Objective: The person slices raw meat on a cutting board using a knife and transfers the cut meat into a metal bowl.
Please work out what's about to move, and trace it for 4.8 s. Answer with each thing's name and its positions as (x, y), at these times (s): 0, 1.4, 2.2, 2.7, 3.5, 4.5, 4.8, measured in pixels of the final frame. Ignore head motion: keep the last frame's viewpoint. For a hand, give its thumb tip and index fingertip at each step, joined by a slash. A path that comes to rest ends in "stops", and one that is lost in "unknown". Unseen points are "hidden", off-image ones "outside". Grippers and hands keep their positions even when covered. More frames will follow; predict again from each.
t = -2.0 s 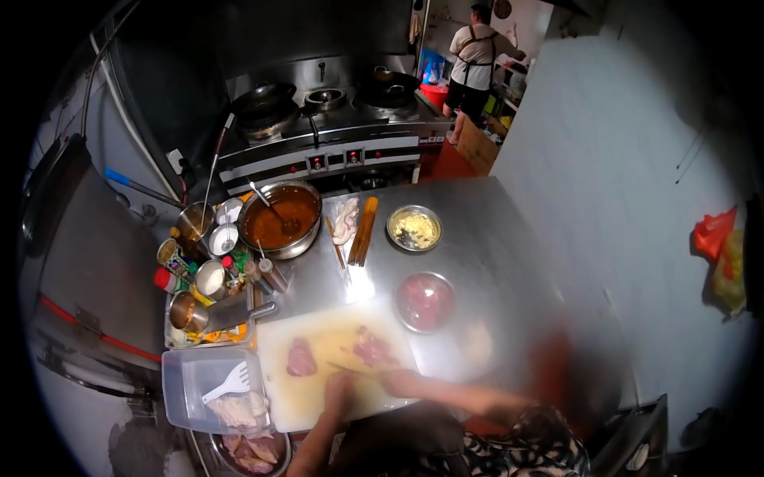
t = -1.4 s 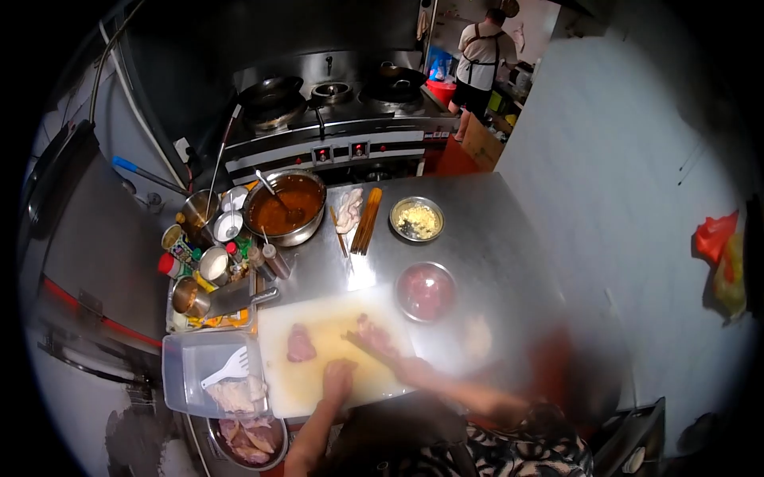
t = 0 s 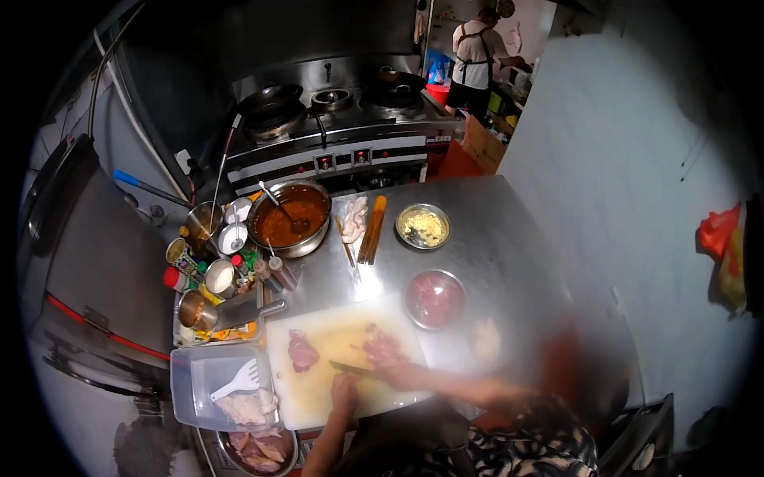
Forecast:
steel cleaver: (356, 371) (360, 369) (380, 351) (400, 356) (459, 309) (405, 352) (398, 355)
first pile of meat slices: (382, 347) (382, 347) (374, 358) (386, 358) (428, 298) hidden hidden
small raw meat piece: (298, 340) (298, 340) (298, 340) (298, 340) (298, 340) (377, 358) (380, 364)
left hand: (352, 380)/(358, 379) (355, 378)/(357, 378) (373, 369)/(374, 363) (386, 352)/(376, 338) (407, 285)/(410, 281) (382, 356)/(375, 339) (385, 366)/(380, 358)
right hand: (382, 376)/(379, 369) (383, 372)/(382, 367) (412, 364)/(412, 359) (409, 381)/(410, 384) (459, 341)/(457, 342) (421, 373)/(421, 376) (417, 376)/(421, 375)

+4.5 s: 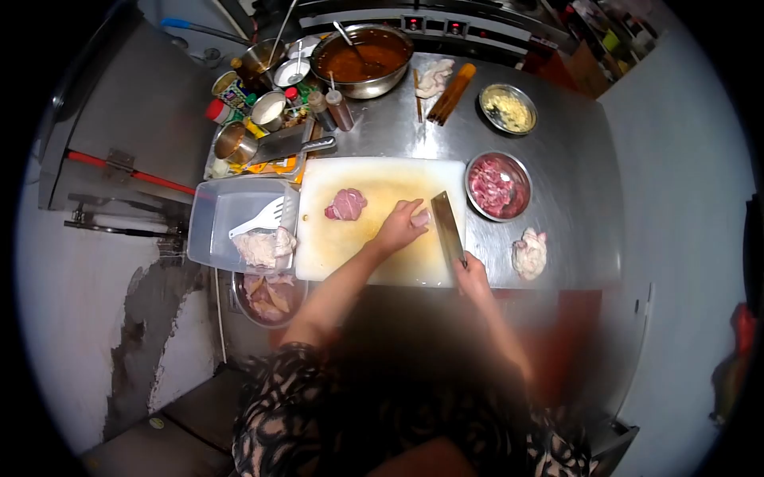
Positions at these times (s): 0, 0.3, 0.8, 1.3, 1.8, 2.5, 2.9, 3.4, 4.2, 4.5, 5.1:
steel cleaver: (449, 229) (440, 229) (432, 242) (412, 212) (407, 218) (433, 241) (423, 205) (411, 220) (427, 238) (395, 207) (436, 205)
left hand: (423, 225)/(421, 204) (422, 237)/(419, 227) (417, 239)/(423, 232) (418, 238)/(421, 230) (417, 238)/(419, 232) stops
right hand: (457, 259)/(455, 262) (451, 259)/(456, 261) (459, 277)/(459, 267) (439, 237)/(439, 232) (436, 246)/(436, 239) (461, 272)/(460, 265) (443, 233)/(444, 228) (439, 249)/(437, 240) (456, 268)/(454, 259) (423, 239)/(422, 227) (453, 239)/(457, 233)

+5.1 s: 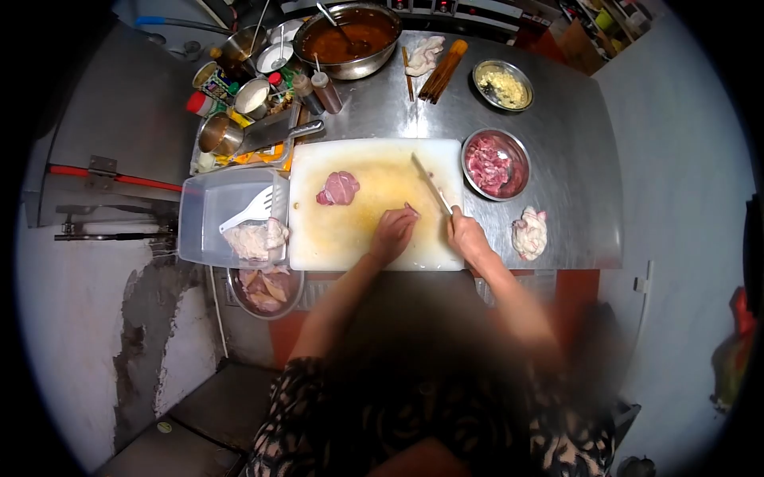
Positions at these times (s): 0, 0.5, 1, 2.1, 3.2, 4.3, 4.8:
steel cleaver: (432, 186) (384, 195) (422, 212) (418, 221) (397, 199) (426, 212) (408, 185)
right hand: (451, 221)/(455, 215) (417, 222)/(412, 212) (453, 241)/(453, 234) (450, 245)/(448, 237) (429, 225)/(429, 218) (447, 244)/(451, 239) (429, 209)/(429, 204)

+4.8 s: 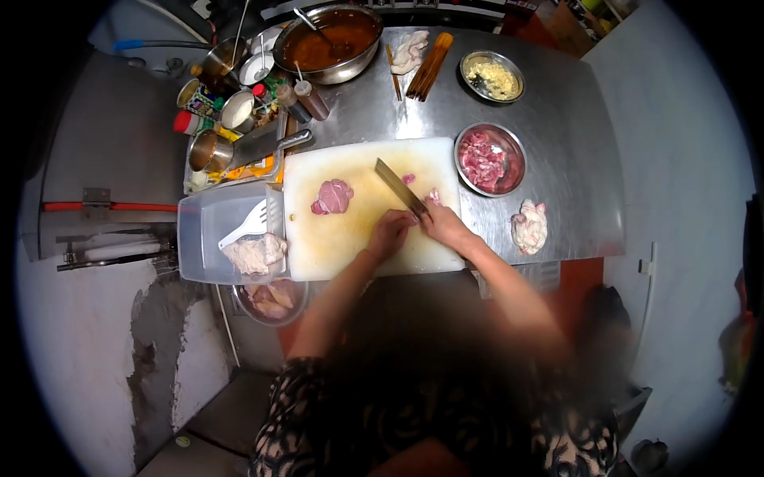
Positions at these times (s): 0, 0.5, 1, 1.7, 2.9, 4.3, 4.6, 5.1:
steel cleaver: (401, 188) (384, 190) (422, 216) (425, 211) (424, 211) (374, 204) (411, 210) (381, 185)
pink raw meat chunk: (326, 202) (326, 202) (326, 202) (326, 202) (372, 212) (392, 213) (397, 217) (398, 219)
left hand: (407, 225)/(411, 223) (405, 228)/(410, 224) (404, 228)/(409, 226) (400, 227)/(407, 221) (361, 224)/(361, 212) (399, 234)/(400, 227) stops
right hand: (424, 212)/(424, 206) (410, 218)/(413, 213) (447, 244)/(448, 233) (444, 238)/(448, 238) (443, 238)/(447, 239) (410, 227)/(408, 218) (439, 243)/(439, 232) (409, 217)/(410, 206)

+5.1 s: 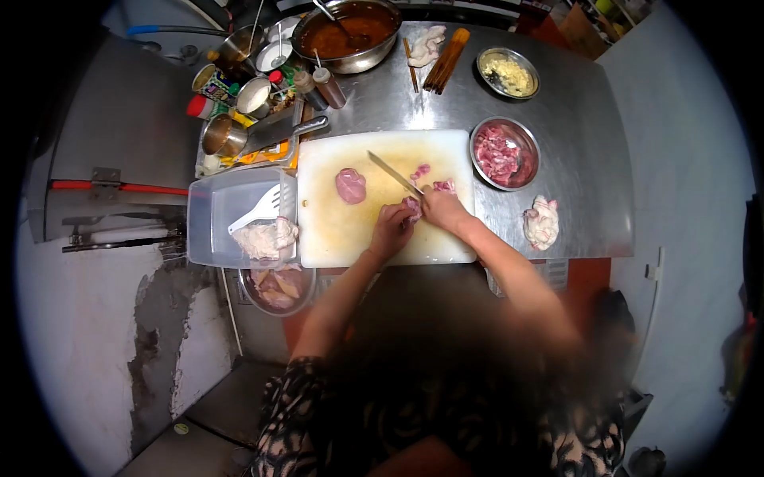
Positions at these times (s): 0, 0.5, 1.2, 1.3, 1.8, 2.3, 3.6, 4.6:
steel cleaver: (396, 174) (421, 212) (426, 199) (421, 201) (431, 186) (387, 192) (385, 195) (423, 218)
right hand: (423, 207)/(424, 196) (458, 240)/(454, 228) (457, 228)/(456, 223) (452, 229)/(451, 223) (451, 217)/(453, 212) (420, 216)/(417, 206) (423, 219)/(420, 209) (460, 241)/(456, 230)

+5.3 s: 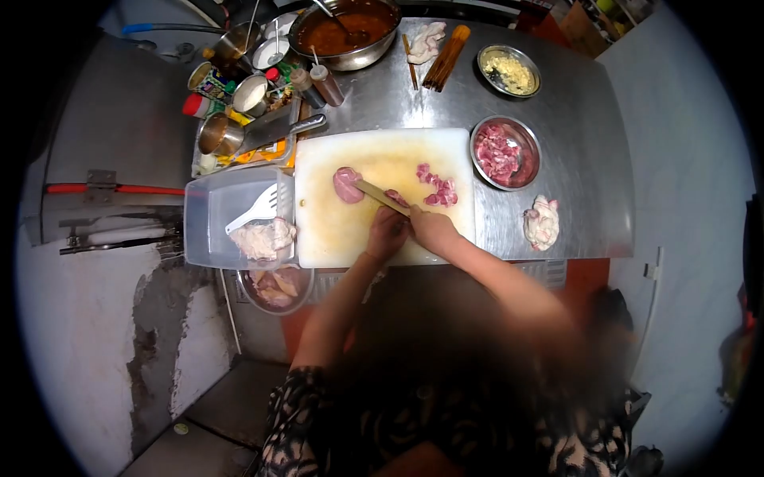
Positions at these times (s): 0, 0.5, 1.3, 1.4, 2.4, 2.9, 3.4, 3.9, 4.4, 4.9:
steel cleaver: (383, 198) (432, 203) (397, 204) (380, 193) (430, 204) (428, 203) (425, 223) (388, 189) (430, 192) (391, 199)
pink raw meat chunk: (395, 200) (400, 212) (404, 215) (401, 213) (401, 220) (404, 217) (407, 217) (403, 215) stops
left hand: (404, 224)/(405, 216) (396, 224)/(402, 218) (400, 226)/(404, 225) (400, 227)/(404, 226) (391, 220)/(397, 207) (397, 214)/(395, 203) (407, 227)/(412, 222) (406, 226)/(410, 221) stops
right hand: (416, 221)/(416, 214) (457, 231)/(460, 224) (426, 230)/(427, 223) (410, 219)/(412, 211) (449, 230)/(454, 229) (450, 231)/(455, 230) (454, 258)/(456, 252) (419, 222)/(414, 211) (447, 227)/(451, 223) (422, 231)/(421, 221)

